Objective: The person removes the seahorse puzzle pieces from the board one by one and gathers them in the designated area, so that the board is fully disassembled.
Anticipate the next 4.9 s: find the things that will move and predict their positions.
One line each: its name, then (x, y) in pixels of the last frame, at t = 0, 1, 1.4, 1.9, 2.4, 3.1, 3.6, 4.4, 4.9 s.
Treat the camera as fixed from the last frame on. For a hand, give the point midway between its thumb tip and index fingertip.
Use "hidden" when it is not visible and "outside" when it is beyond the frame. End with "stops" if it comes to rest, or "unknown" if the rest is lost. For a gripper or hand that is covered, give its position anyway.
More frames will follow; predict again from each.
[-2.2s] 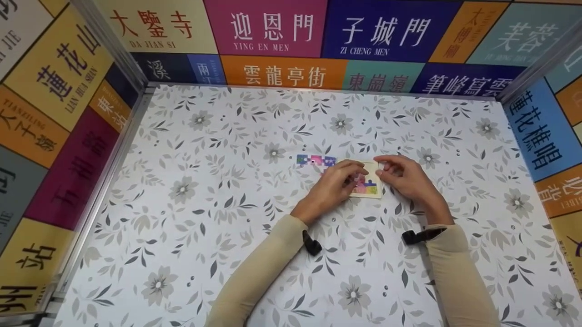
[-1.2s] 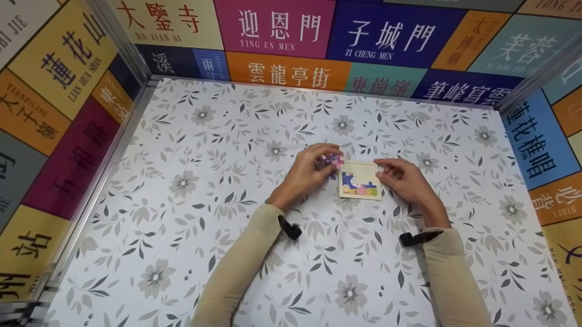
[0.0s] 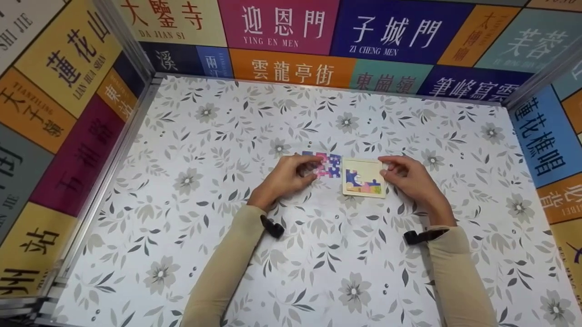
dark blue and white puzzle piece: (351, 176) (351, 176) (351, 176) (350, 176) (350, 177) (350, 177) (350, 178) (347, 167) (337, 166)
left hand: (324, 165) (328, 165) (341, 169) (359, 171) (359, 173) (360, 174) (361, 173) (357, 164) (347, 161)

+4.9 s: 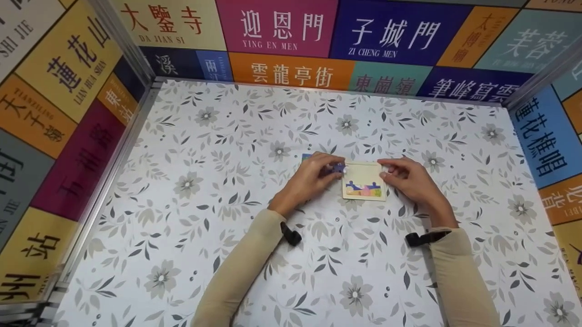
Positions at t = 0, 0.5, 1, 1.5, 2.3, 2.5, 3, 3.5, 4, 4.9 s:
dark blue and white puzzle piece: (337, 168) (311, 164) (308, 172) stops
left hand: (347, 164) (318, 160) (311, 169) (311, 171) (326, 169) (343, 178) (381, 183) stops

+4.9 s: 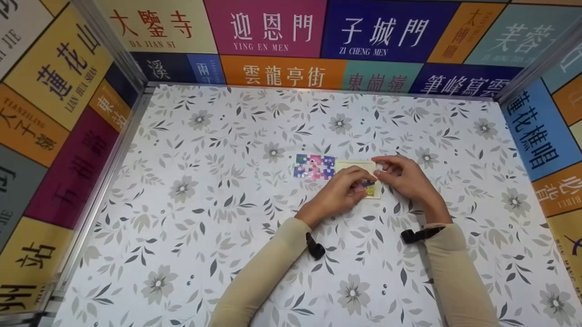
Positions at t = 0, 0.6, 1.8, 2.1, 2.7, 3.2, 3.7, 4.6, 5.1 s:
green and blue corner puzzle piece: (369, 188) (368, 187) (367, 187) (368, 187) (366, 185) (366, 185) (339, 182) (330, 189) hidden
left hand: (376, 182) (376, 183) (377, 185) (377, 184) (377, 182) (374, 181) (344, 182) (336, 188) (349, 183)

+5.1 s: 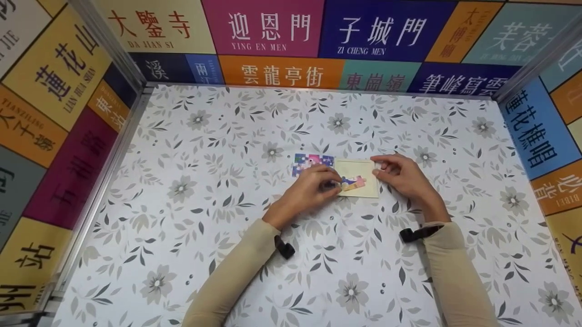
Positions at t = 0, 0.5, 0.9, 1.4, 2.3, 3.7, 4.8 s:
pink and orange puzzle piece: (358, 183) (360, 182) (360, 182) (360, 186) (358, 184) (319, 175) (316, 188)
left hand: (347, 182) (363, 179) (364, 178) (366, 181) (370, 182) (331, 173) (323, 184)

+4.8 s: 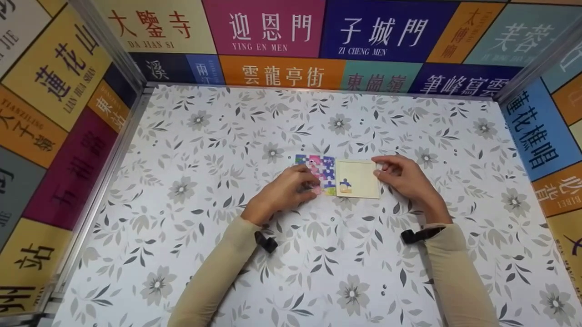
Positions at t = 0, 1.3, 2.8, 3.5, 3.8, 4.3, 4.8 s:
orange and blue corner puzzle piece: (345, 186) (345, 186) (345, 185) (345, 185) (340, 179) (310, 180) (303, 185)
left hand: (324, 185) (352, 182) (356, 183) (355, 183) (351, 174) (328, 173) (312, 179)

